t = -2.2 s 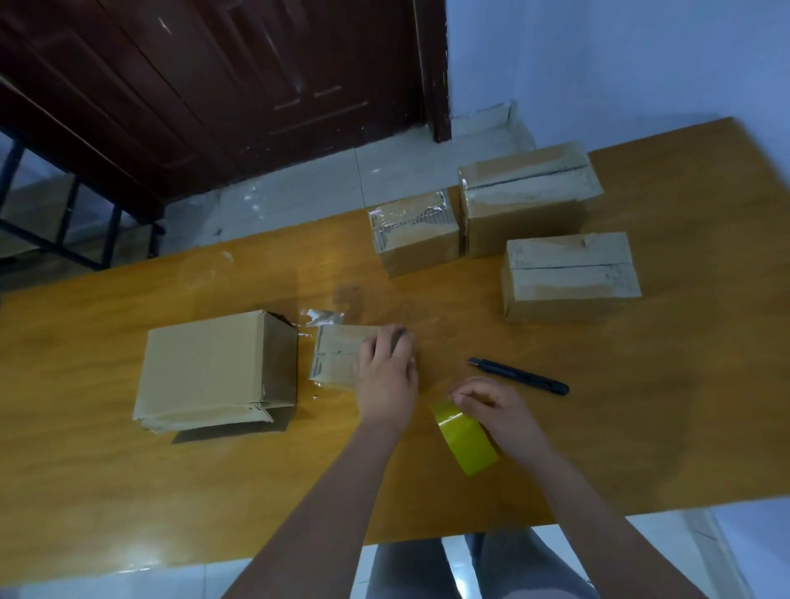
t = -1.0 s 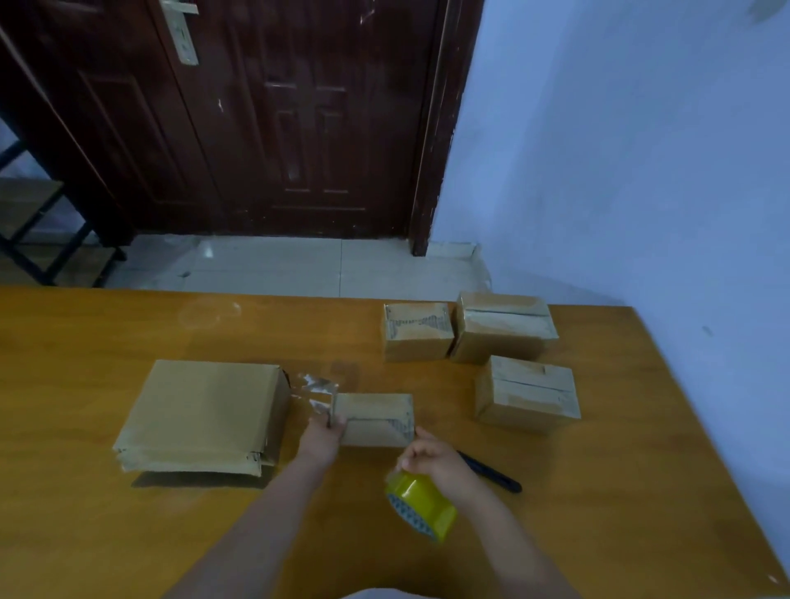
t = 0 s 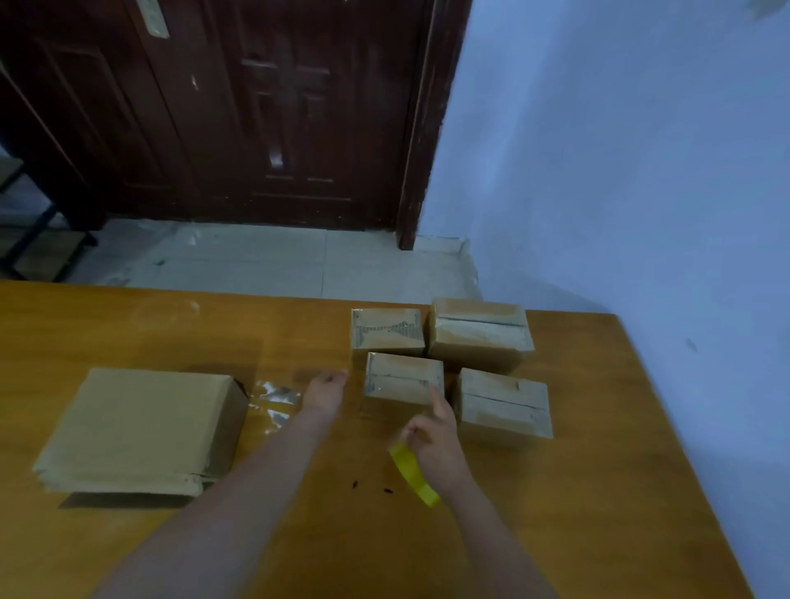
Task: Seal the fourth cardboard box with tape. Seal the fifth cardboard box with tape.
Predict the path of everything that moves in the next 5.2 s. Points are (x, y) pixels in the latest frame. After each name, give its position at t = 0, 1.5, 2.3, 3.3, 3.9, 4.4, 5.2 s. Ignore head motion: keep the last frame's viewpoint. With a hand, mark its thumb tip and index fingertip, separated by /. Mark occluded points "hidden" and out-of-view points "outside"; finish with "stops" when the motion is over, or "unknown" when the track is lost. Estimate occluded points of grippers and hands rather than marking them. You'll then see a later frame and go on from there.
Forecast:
large cardboard box with yellow label: (143, 432) (262, 475) (314, 497) stops
yellow roll of packing tape: (416, 473) (335, 592) (437, 475) (528, 511) (467, 523) (439, 508) (424, 498)
left hand: (344, 369)/(340, 379) (220, 417)/(203, 432) (389, 406)/(379, 412) (283, 353)/(296, 367) (185, 460)/(197, 475) (192, 521)/(224, 500) (200, 480)/(202, 509)
right hand: (402, 427)/(403, 444) (311, 522)/(311, 535) (402, 426)/(404, 430) (463, 434)/(529, 461) (416, 494)/(452, 502) (394, 488)/(426, 495) (384, 481)/(402, 487)

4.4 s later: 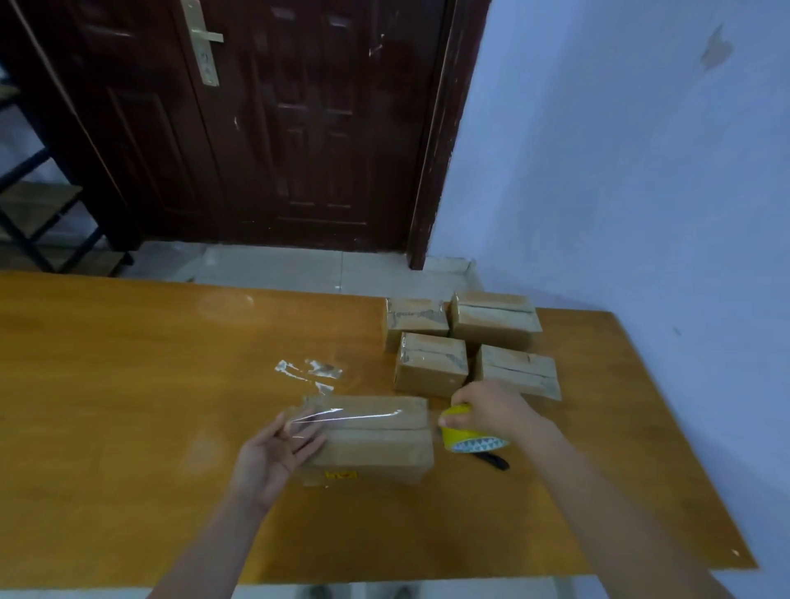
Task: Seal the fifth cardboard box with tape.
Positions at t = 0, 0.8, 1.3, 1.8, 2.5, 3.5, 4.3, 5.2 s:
large cardboard box with yellow label: (365, 440) (365, 440) (361, 437) (351, 431) (341, 429) (342, 424) (327, 396) (332, 403)
yellow roll of packing tape: (473, 431) (457, 437) (457, 437) (444, 465) (409, 485) (404, 475) (379, 481) (381, 500)
left hand: (295, 420)/(304, 423) (282, 411)/(284, 434) (292, 425)/(295, 445) (293, 413)/(295, 428) (319, 371)/(287, 368) (316, 358)/(290, 357) (357, 409)/(334, 381) (347, 443)/(346, 425)
right hand: (436, 418)/(462, 423) (423, 424)/(438, 429) (422, 424)/(436, 429) (413, 437)/(431, 449) (393, 447)/(413, 469) (401, 451)/(401, 470) (364, 471)/(362, 477) (371, 504)/(369, 486)

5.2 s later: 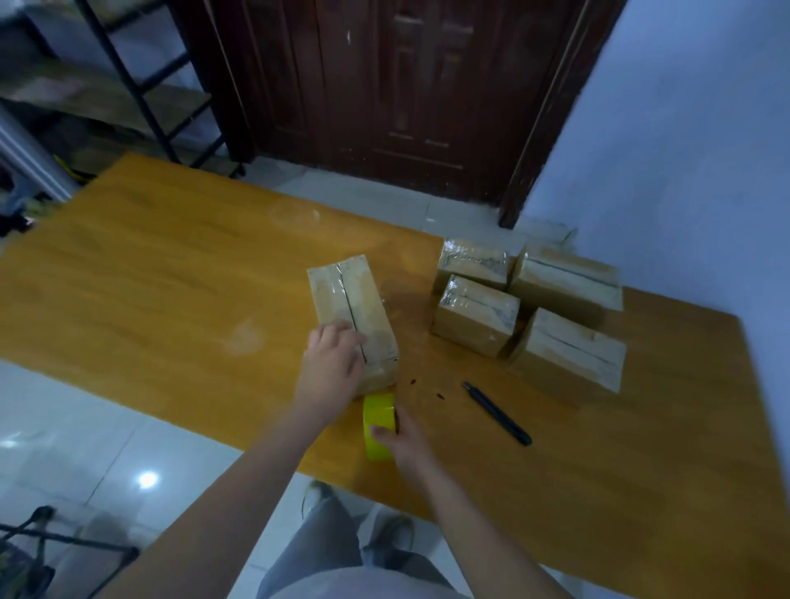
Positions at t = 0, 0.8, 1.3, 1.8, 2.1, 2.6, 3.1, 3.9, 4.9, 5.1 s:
yellow roll of packing tape: (380, 426) (384, 444) (389, 439) (393, 434) stops
black utility knife: (497, 414) (497, 414) (497, 414) (491, 409) (490, 415) (420, 399) (414, 392) (413, 387) (492, 412) (492, 412)
left hand: (355, 360)/(362, 346) (388, 411)/(376, 344) (406, 420)/(375, 339) (410, 422)/(368, 338) stops
right hand: (369, 427)/(373, 410) (371, 423)/(381, 427) (383, 420)/(389, 422) (490, 417)/(500, 399) (495, 418)/(492, 411) (419, 400)/(406, 380) (414, 399)/(405, 383) (408, 384)/(396, 366) (406, 393)/(418, 378) (378, 395)/(377, 392)

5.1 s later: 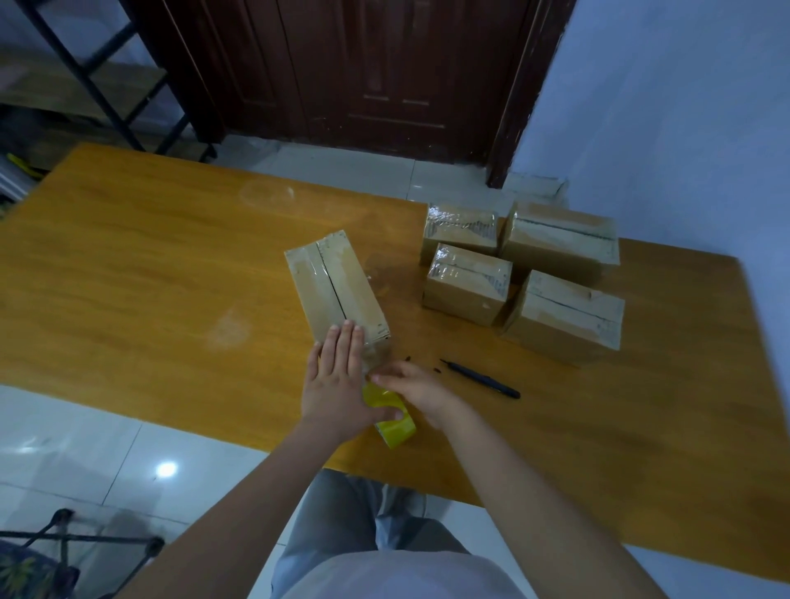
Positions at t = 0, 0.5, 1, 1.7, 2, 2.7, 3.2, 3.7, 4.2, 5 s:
large cardboard box with yellow label: (338, 299) (338, 301) (336, 302) (329, 311) (329, 310) (311, 328) (320, 339) stops
yellow roll of packing tape: (390, 414) (386, 420) (396, 426) (420, 410) (424, 402) (449, 381) (448, 358) (455, 379) (476, 368) (411, 264)
left hand: (410, 405)/(354, 319) (369, 353)/(354, 335) (361, 350)/(353, 325) (382, 372)/(364, 341) (388, 369)/(373, 308) (387, 324)/(356, 289) (407, 280)/(396, 275) (451, 303)/(456, 320) (475, 268)/(472, 281) (410, 203)/(406, 221)
right hand: (371, 377)/(370, 374) (368, 395)/(367, 388) (389, 398)/(383, 395) (410, 379)/(410, 376) (412, 370)/(411, 370) (443, 349)/(438, 343) (444, 321)/(440, 317) (438, 330)/(433, 333) (466, 298)/(487, 270) (393, 238)/(436, 200)

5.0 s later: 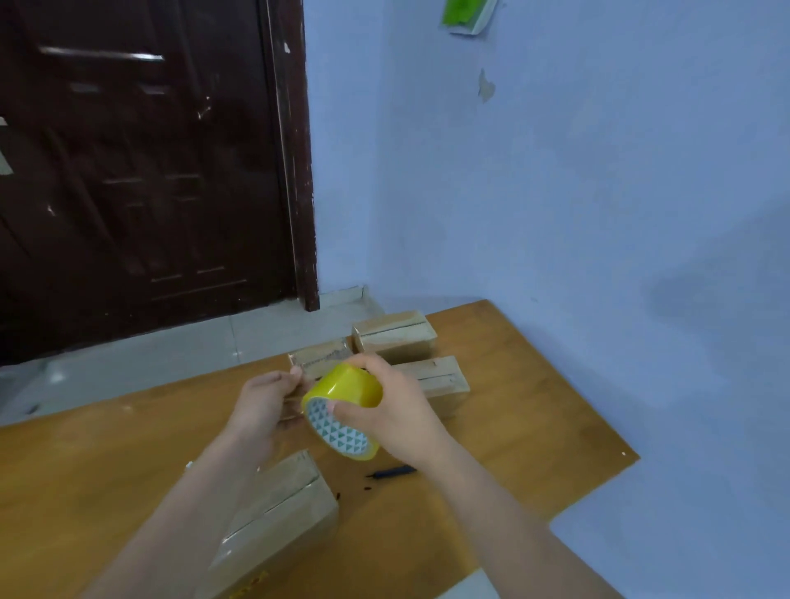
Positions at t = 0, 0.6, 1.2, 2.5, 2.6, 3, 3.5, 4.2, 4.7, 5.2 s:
yellow roll of packing tape: (343, 411) (302, 409) (298, 436) (345, 500) (346, 509) (348, 529) (350, 537) (342, 540) stops
left hand: (303, 369)/(309, 383) (302, 415)/(310, 410) (280, 422)/(287, 413) (307, 406)/(308, 410) (303, 405)/(305, 412) (297, 413)/(298, 419) (309, 408)/(314, 418) (299, 421)/(305, 427) (299, 423)/(305, 429) (300, 441)/(307, 445)
right hand: (325, 401)/(337, 363) (285, 425)/(310, 376) (294, 458)/(314, 420) (334, 486)/(366, 448) (331, 494)/(360, 461) (325, 519)/(356, 475) (330, 515)/(359, 482) (318, 528)/(347, 489) stops

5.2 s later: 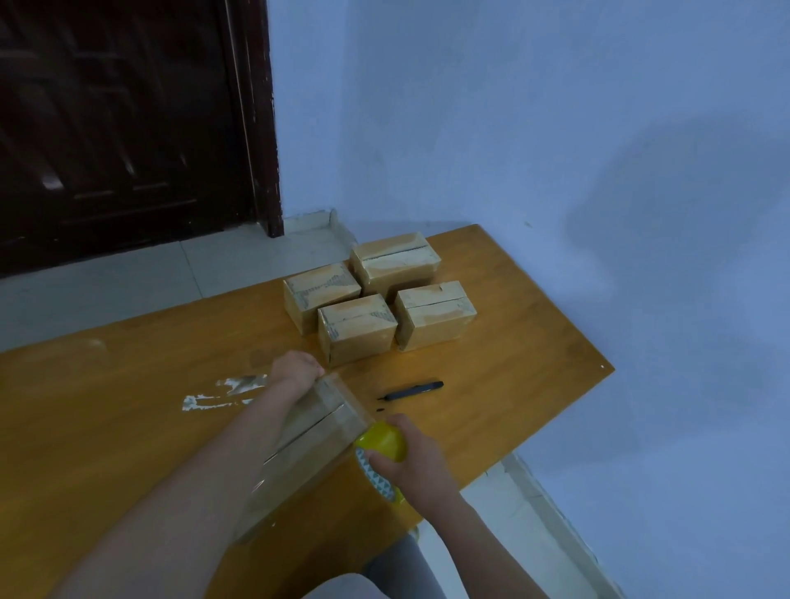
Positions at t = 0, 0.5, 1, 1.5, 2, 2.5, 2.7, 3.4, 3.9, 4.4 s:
large cardboard box with yellow label: (290, 453) (289, 454) (253, 418) (253, 417) (250, 418) (252, 420) (249, 417) (249, 417) (247, 422) (255, 419)
yellow roll of packing tape: (381, 461) (380, 461) (345, 435) (341, 438) (343, 446) (346, 449) (343, 449) (354, 486) (348, 472) (346, 473)
left hand: (316, 369)/(322, 372) (314, 361)/(305, 366) (325, 377)/(311, 345) (319, 379)/(308, 345) (324, 384)/(312, 363) (332, 402)/(312, 357) (334, 401)/(313, 355) (331, 397)/(314, 354) (321, 415)/(316, 408) (345, 422)/(325, 384)
right hand: (362, 451)/(377, 414) (359, 451)/(377, 422) (325, 421)/(347, 401) (328, 425)/(354, 390) (341, 438)/(349, 424) (342, 444)/(347, 457) (344, 443)/(344, 458) (350, 455)/(358, 484) (349, 459)/(361, 486) (347, 463)/(350, 485)

